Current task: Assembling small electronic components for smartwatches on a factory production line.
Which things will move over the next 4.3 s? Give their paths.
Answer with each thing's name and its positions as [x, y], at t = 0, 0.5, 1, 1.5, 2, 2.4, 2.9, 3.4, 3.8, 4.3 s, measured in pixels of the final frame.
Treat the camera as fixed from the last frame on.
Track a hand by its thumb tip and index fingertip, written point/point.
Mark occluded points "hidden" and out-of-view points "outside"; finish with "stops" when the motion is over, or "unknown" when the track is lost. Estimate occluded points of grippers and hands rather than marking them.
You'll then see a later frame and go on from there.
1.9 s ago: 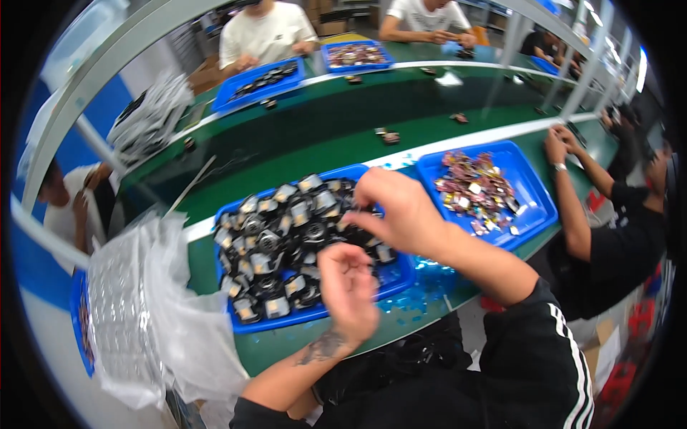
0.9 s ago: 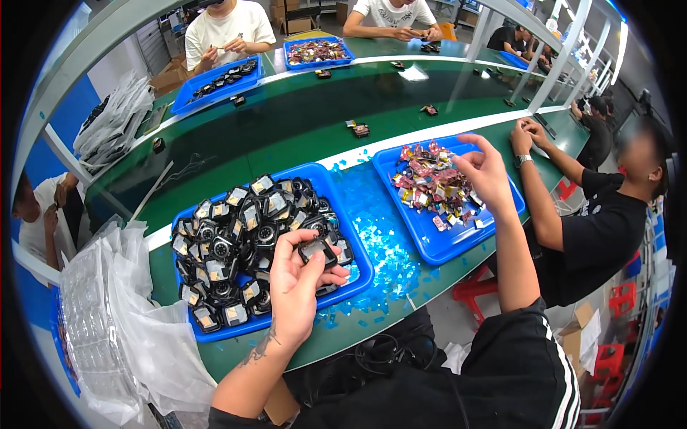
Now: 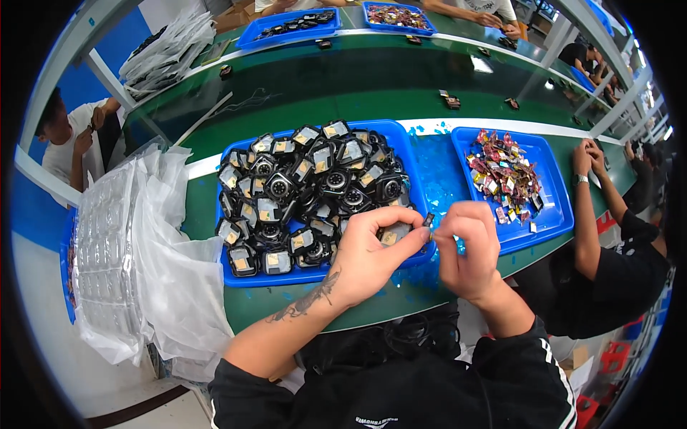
black smartwatch case: [394, 234] [407, 240] [395, 210] [419, 227] [421, 207] [427, 213] [430, 217] [428, 205] [429, 210] [428, 233]
red circuit board with battery: [429, 222] [436, 232] [423, 246] [417, 251] [435, 233] [423, 246] [422, 249] [432, 235] [434, 243] [438, 260]
left hand: [426, 233]/[424, 223] [436, 240]/[437, 240] [391, 217]/[400, 188] [419, 243]/[413, 187] [408, 218]/[412, 190] [412, 236]/[418, 200] [418, 238]/[425, 205] [412, 217]/[415, 184] [415, 240]/[434, 216] [418, 257]/[435, 239]
right hand: [436, 227]/[441, 226] [440, 235]/[432, 216] [438, 243]/[437, 236] [426, 237]/[421, 230] [441, 228]/[439, 217] [431, 229]/[435, 221] [433, 232]/[448, 228] [442, 244]/[448, 226] [446, 237]/[443, 231] [450, 252]/[443, 251]

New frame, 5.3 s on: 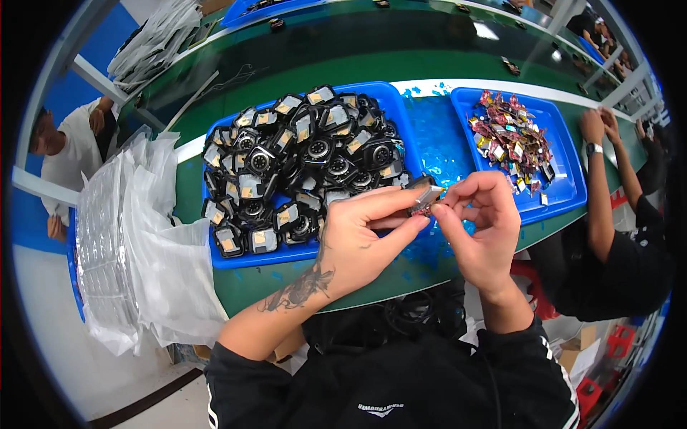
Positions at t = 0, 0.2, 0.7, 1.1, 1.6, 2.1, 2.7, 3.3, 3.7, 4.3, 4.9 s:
black smartwatch case: [423, 193] [426, 201] [395, 162] [388, 61] [430, 45] stops
red circuit board with battery: [425, 206] [429, 206] [389, 165] [384, 62] [422, 44] stops
black smartwatch case: hidden hidden hidden hidden [328, 100] [350, 166] [373, 167] [385, 184] [395, 189] [403, 175] [409, 174]
red circuit board with battery: hidden hidden hidden hidden hidden hidden [508, 137] [421, 201] [425, 216] [404, 210] [423, 219]
left hand: [417, 224]/[423, 192] [415, 224]/[425, 187] [401, 196]/[353, 126] [437, 249]/[467, 253] [425, 251]/[450, 253] [333, 165]/[350, 150] [378, 178]/[384, 146] [415, 218]/[414, 207] [419, 220]/[421, 220] [395, 197]/[391, 145] [404, 205]/[405, 161]
right hand: [434, 210]/[453, 192] [429, 212]/[447, 190] [414, 160]/[422, 124] [396, 72]/[409, 57] [322, 99]/[329, 91] [386, 161]/[381, 146] [523, 139]/[520, 130] [427, 205]/[435, 198] [439, 210]/[428, 188] [417, 201]/[415, 187] [415, 192]/[415, 185]

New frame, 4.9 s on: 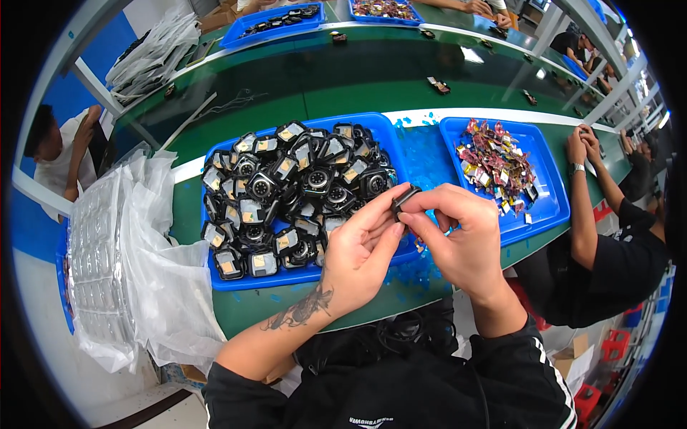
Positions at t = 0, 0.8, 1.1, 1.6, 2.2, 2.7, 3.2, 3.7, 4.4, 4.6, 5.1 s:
black smartwatch case: [406, 199] [407, 204] [411, 202] [412, 226] [411, 219] [416, 222] [388, 83] [409, 85] [455, 91] stops
red circuit board with battery: [419, 240] [410, 224] [412, 224] [435, 242] [428, 234] [417, 232] [380, 84] [402, 85] [451, 90] stops
black smartwatch case: hidden hidden hidden hidden hidden hidden hidden hidden hidden [295, 146] [382, 233]
left hand: [401, 228]/[401, 187] [397, 224]/[409, 187] [398, 231]/[414, 200] [416, 246]/[423, 229] [413, 246]/[423, 224] [412, 244]/[423, 212] [418, 247]/[440, 227] [428, 280]/[471, 288] [383, 256]/[391, 244] [358, 244]/[298, 209] [377, 215]/[386, 209]
right hand: [412, 216]/[412, 209] [422, 232]/[423, 218] [419, 230]/[422, 225] [449, 238]/[443, 233] [433, 237]/[450, 222] [422, 233]/[439, 209] [388, 95]/[399, 77] [355, 103]/[355, 103] [299, 175]/[297, 144] [300, 162]/[294, 138] [518, 186]/[524, 186]

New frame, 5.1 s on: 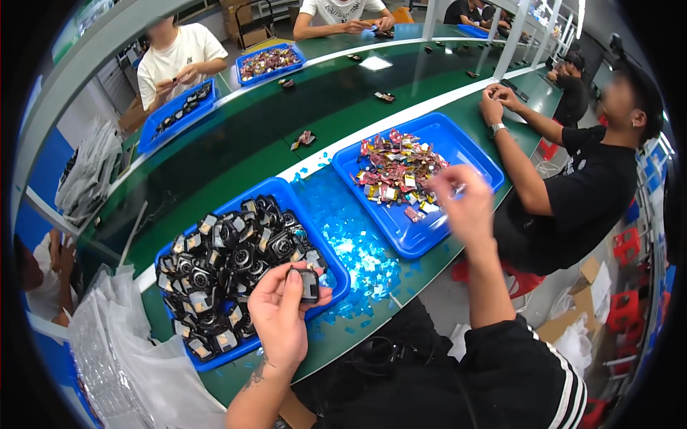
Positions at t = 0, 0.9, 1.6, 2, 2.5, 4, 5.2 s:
black smartwatch case: [305, 284] [331, 272] [317, 275] [306, 266] [290, 271] [321, 250] [331, 258]
red circuit board with battery: hidden [362, 284] [341, 277] [330, 274] [357, 285] [326, 278] [340, 279]
left hand: [292, 272]/[302, 262] [364, 304]/[360, 287] [345, 291]/[343, 281] [329, 277]/[335, 268] [306, 274]/[277, 232] [314, 265]/[314, 237] [333, 282]/[326, 247]
right hand: [431, 184]/[440, 179] [365, 276]/[366, 268] [347, 271]/[351, 264] [369, 251]/[357, 243] [384, 275]/[387, 267] [335, 268]/[325, 258] [338, 267]/[337, 262]

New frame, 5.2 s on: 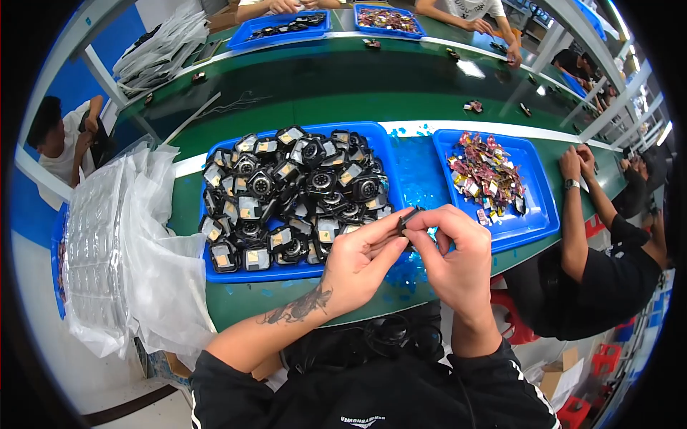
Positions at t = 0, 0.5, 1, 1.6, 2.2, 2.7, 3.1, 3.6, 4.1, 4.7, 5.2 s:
black smartwatch case: [409, 220] [429, 233] [414, 215] [411, 236] [412, 218] [413, 220] [410, 221] [401, 222] [382, 120] [411, 107] [438, 96]
red circuit board with battery: [411, 242] [433, 247] [434, 234] [426, 250] [418, 233] [412, 231] [408, 231] [395, 230] [377, 125] [407, 108] [435, 92]
left hand: [402, 244]/[407, 208] [401, 250]/[412, 215] [394, 243]/[418, 223] [405, 262]/[410, 252] [409, 252]/[415, 222] [404, 247]/[412, 217] [399, 247]/[406, 203] [402, 242]/[404, 211] [394, 240]/[362, 177] [424, 295]/[448, 303] [314, 208]/[296, 171]
right hand: [416, 231]/[419, 225] [413, 242]/[444, 235] [432, 243]/[436, 228] [434, 251]/[434, 253] [421, 245]/[438, 229] [417, 240]/[440, 234] [411, 239]/[435, 225] [408, 239]/[425, 213] [397, 127]/[403, 107] [361, 91]/[370, 90] [317, 178]/[318, 158]

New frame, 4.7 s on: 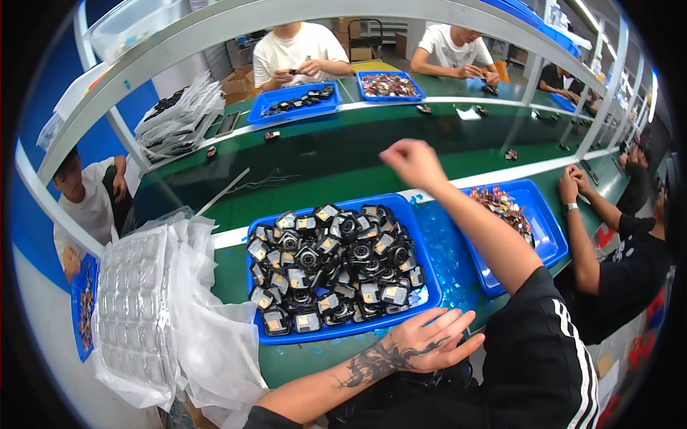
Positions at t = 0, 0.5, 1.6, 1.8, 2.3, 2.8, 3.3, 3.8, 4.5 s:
black smartwatch case: [435, 184] [458, 172] stops
red circuit board with battery: [432, 185] [455, 170] stops
black smartwatch case: hidden [361, 241] [400, 266] [397, 270] [417, 281] [414, 291] [382, 261] [409, 257] [435, 267]
red circuit board with battery: hidden hidden hidden [513, 205] [445, 285] [441, 298] [472, 288] [435, 304] [437, 292]
left hand: [458, 333]/[479, 335] [365, 273]/[347, 244] [398, 265]/[397, 242] [409, 273]/[408, 250] [441, 298]/[441, 288] [439, 291]/[443, 290] [397, 259]/[386, 243] [406, 263]/[404, 247] [429, 285]/[432, 259]
right hand: [385, 165]/[392, 163] [359, 247]/[358, 230] [501, 194]/[505, 193] [513, 192]/[519, 195] [443, 277]/[447, 274] [449, 277]/[438, 263] [488, 272]/[489, 267] [447, 300]/[446, 291] [442, 279]/[443, 274]

